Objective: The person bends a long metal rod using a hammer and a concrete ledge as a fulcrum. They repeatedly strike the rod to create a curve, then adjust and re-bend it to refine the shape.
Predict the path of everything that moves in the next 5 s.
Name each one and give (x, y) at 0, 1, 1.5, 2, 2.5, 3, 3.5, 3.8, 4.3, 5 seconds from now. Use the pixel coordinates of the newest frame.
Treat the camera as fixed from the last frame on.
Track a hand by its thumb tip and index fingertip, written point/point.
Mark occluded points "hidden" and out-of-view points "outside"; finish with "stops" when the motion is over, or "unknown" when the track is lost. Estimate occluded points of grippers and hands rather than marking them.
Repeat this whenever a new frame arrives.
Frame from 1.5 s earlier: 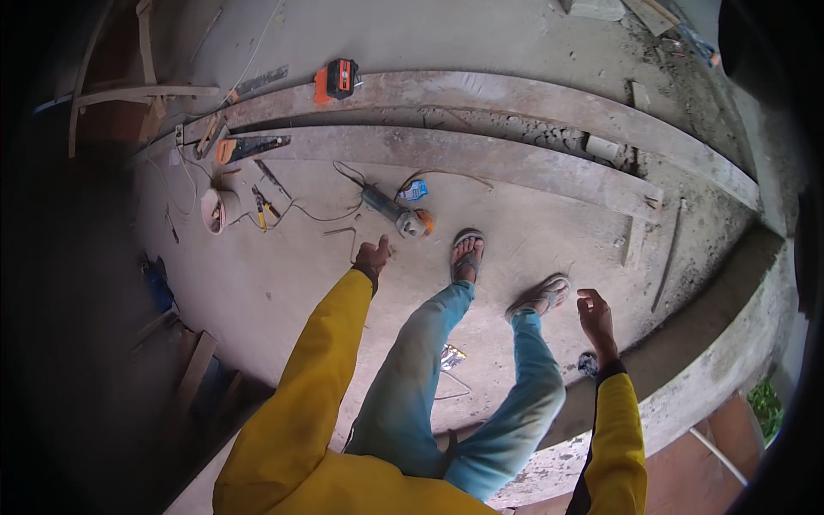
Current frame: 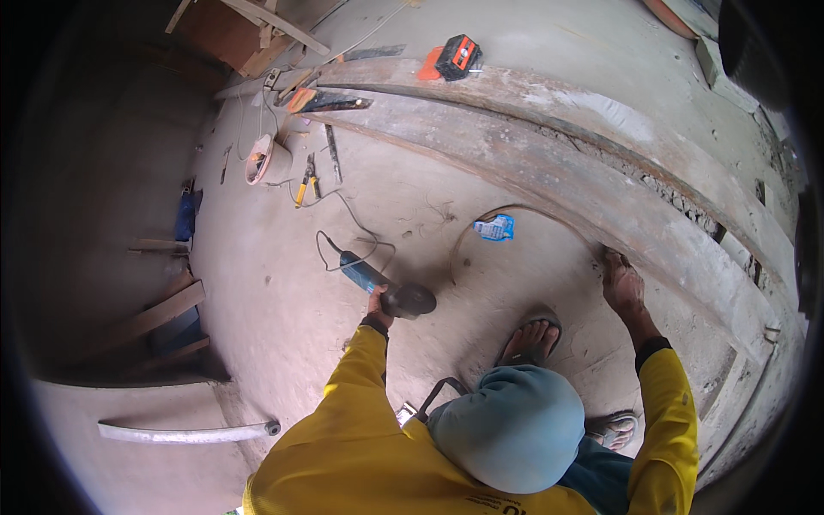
teal angle grinder: (382, 287) (382, 257) (393, 252) stops
curved rusty metal rod: (515, 206) (517, 208) (532, 216) (608, 254) (771, 326) (774, 338) (761, 316) (742, 308) (740, 308) (734, 311)
left hand: (382, 281)/(389, 279) (361, 257)/(370, 260) (395, 276)/(397, 281) (533, 268)/(526, 257) (715, 238)/(706, 246) (765, 245)/(772, 227) (756, 244)/(754, 226) (745, 246)/(742, 230) (754, 205)/(742, 191) (752, 195)/(736, 192)
right hand: (610, 272)/(610, 253) (592, 273)/(595, 247) (594, 280)/(595, 270) (670, 330)/(663, 327) (740, 440)/(722, 454) unknown

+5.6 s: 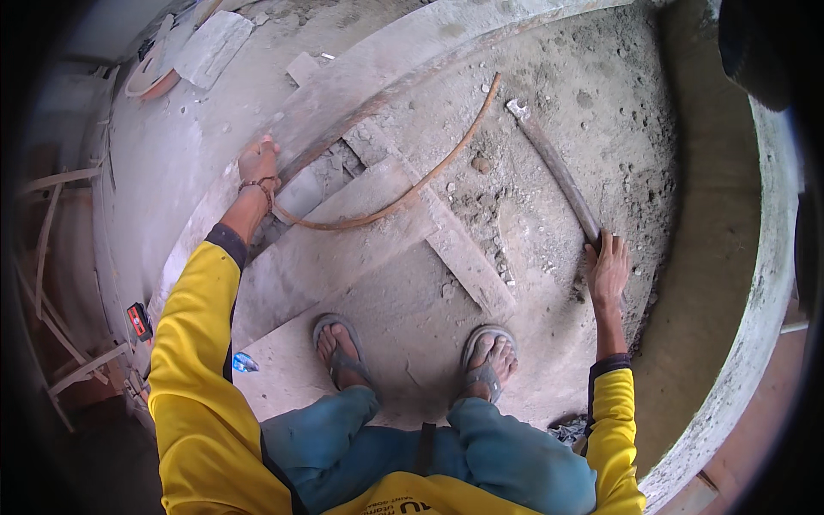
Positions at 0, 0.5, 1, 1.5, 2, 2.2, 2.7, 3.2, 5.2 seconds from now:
curved rusty metal rod: (390, 210) (423, 201) (411, 210) (392, 225) (385, 229) (379, 231) (388, 232) (390, 233) (363, 237)
metal pipe bending tool with notched head: (563, 178) (619, 227) (676, 71) (522, 38) (461, 69) (457, 75) (467, 75) (486, 86) (462, 61)
left hand: (268, 133)/(276, 150) (297, 120)/(308, 128) (295, 122)/(306, 125) (272, 115)/(282, 118) (276, 117)/(281, 127) (278, 114)/(283, 125) (279, 114)/(285, 129) (270, 121)/(276, 131) (251, 160)/(253, 158)
right hand: (592, 244)/(603, 228) (596, 316)/(609, 325) unknown

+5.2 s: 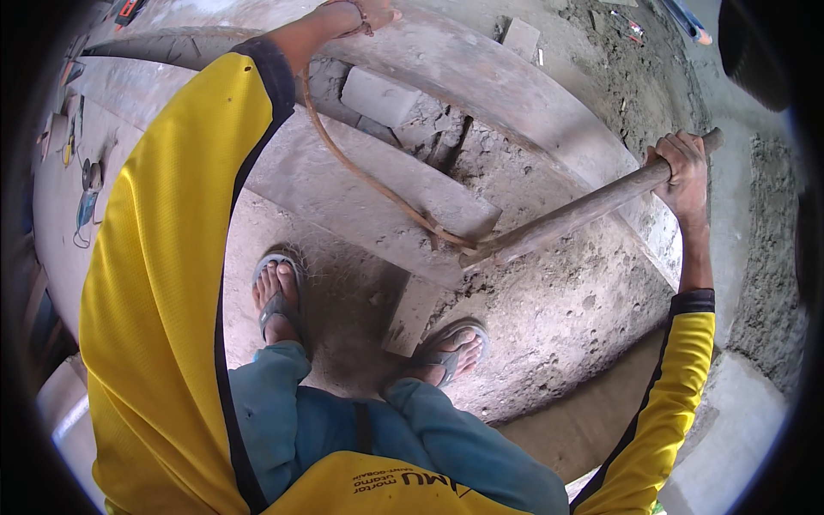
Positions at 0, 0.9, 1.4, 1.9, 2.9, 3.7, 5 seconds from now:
curved rusty metal rod: (364, 176) (358, 176) (351, 179) (348, 177) (378, 188) (439, 230) (446, 238)
metal pipe bending tool with notched head: (592, 206) (566, 180) (560, 198) (568, 217) (602, 252) (596, 194) (564, 187)
left hand: (386, 14)/(388, 13) (390, 11)/(380, 13) (397, 8)/(375, 11) (386, 11)/(367, 12) (397, 10)/(391, 21) (421, 48)/(417, 58) (414, 44)/(411, 47)
right hand: (650, 154)/(659, 156) (618, 123)/(623, 116) (616, 147)/(623, 140) (621, 174)/(629, 177) (681, 220)/(688, 239) (653, 152)/(658, 152) (614, 131)/(621, 125)

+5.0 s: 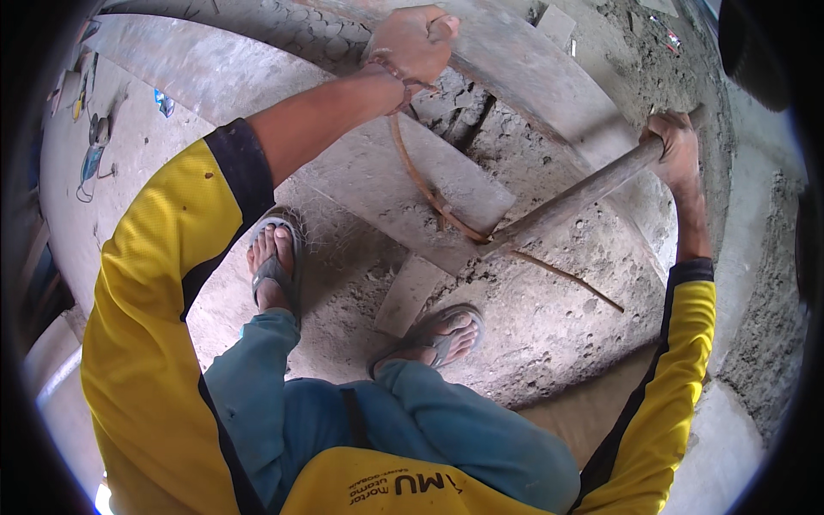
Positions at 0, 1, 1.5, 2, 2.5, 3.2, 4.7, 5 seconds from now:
curved rusty metal rod: (457, 224) (463, 224) (469, 221) (470, 224) (470, 225) (488, 241) (492, 230) (494, 232)
metal pipe bending tool with notched head: (586, 192) (623, 234) (616, 231) (591, 188) (580, 167) (580, 189) (596, 150) (592, 162)
left hand: (451, 20)/(447, 23) (453, 23)/(453, 36) (442, 29)/(440, 38) (408, 39)/(401, 47) (416, 53)/(403, 60) (430, 49)/(415, 46) (412, 85)/(402, 82) (413, 77)/(408, 82)
right hand: (645, 144)/(654, 140) (702, 201)/(709, 217) (689, 206)/(698, 218) (663, 141)/(672, 144) (644, 114)/(651, 110) (641, 156)/(654, 155) (665, 97)/(670, 92) (658, 114)/(665, 110)

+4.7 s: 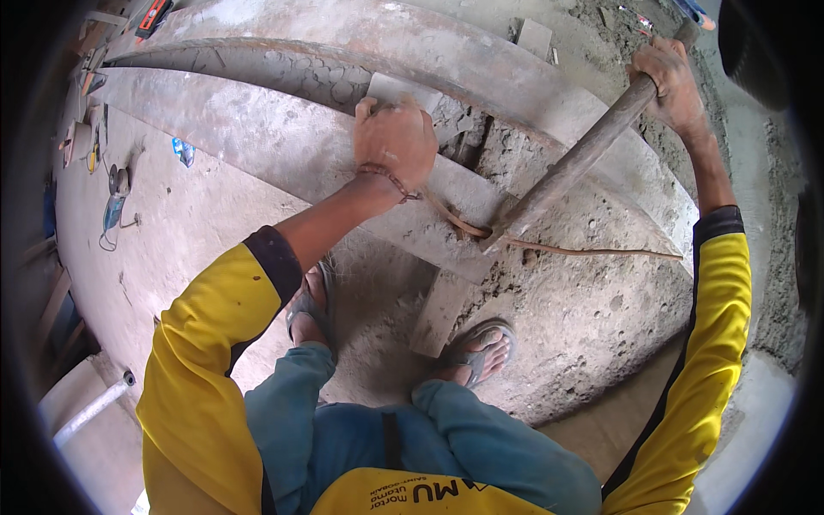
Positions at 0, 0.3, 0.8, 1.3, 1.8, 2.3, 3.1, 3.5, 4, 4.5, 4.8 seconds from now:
curved rusty metal rod: (507, 241) (510, 242) (512, 245) (503, 257) (512, 258) (500, 251) (504, 250) (510, 255) (506, 254) stops
metal pipe bending tool with notched head: (590, 147) (589, 160) (586, 169) (583, 208) (588, 193) (589, 196) (576, 153) (574, 180) (581, 167) (583, 186) (580, 193)
left hand: (414, 117)/(405, 116) (413, 110)/(410, 116) (413, 109)/(407, 118) (416, 110)/(406, 119) (422, 244)/(420, 216) (554, 263)/(569, 281) (588, 255)/(608, 274) (590, 258)/(610, 279) (582, 256)/(597, 274) (577, 257)/(591, 277) (575, 260)/(587, 283)
right hand: (640, 80)/(643, 73) (639, 98)/(645, 93) (629, 119)/(644, 111) (649, 166)/(659, 162) (656, 168)/(656, 154) (658, 166)/(657, 154) (626, 68)/(633, 59) (627, 103)/(634, 95) (637, 87)/(644, 79) (640, 128)/(651, 124) (641, 139)/(652, 134)

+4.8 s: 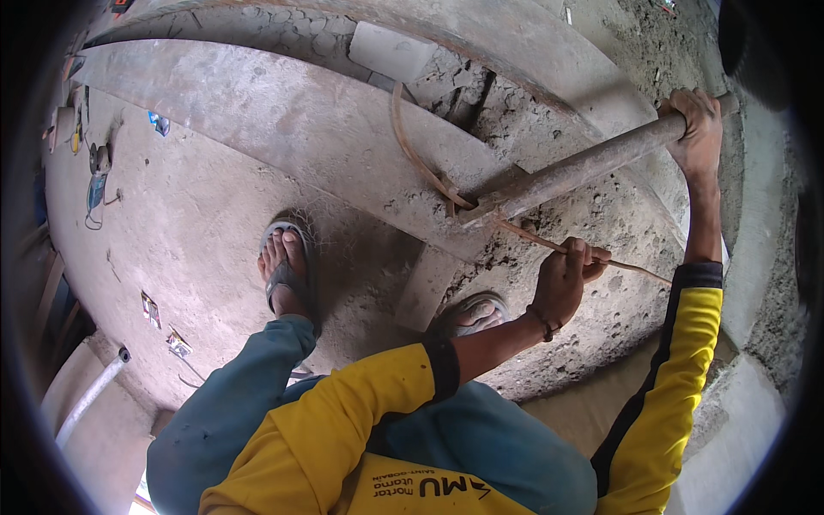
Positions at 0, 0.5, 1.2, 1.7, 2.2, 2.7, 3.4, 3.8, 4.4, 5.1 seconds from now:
curved rusty metal rod: (500, 223) (501, 228) (502, 225) (498, 229) (498, 225) (519, 226) (754, 178) hidden (290, 175) (317, 164)
metal pipe bending tool with notched head: (588, 165) (596, 181) (587, 130) (587, 174) (594, 176) (645, 195) hidden hidden (684, 233) (579, 271)
left hand: (579, 238)/(589, 264) (574, 254)/(581, 279) (600, 254)/(607, 279) (598, 254)/(607, 277) (587, 256)/(594, 280) (597, 253)/(604, 277) (798, 283)/(733, 309) unknown
right hand: (661, 117)/(674, 114) (670, 136)/(681, 141) (667, 33)/(674, 27) (672, 117)/(681, 115) (673, 132)/(684, 134) (739, 142)/(752, 171) unknown

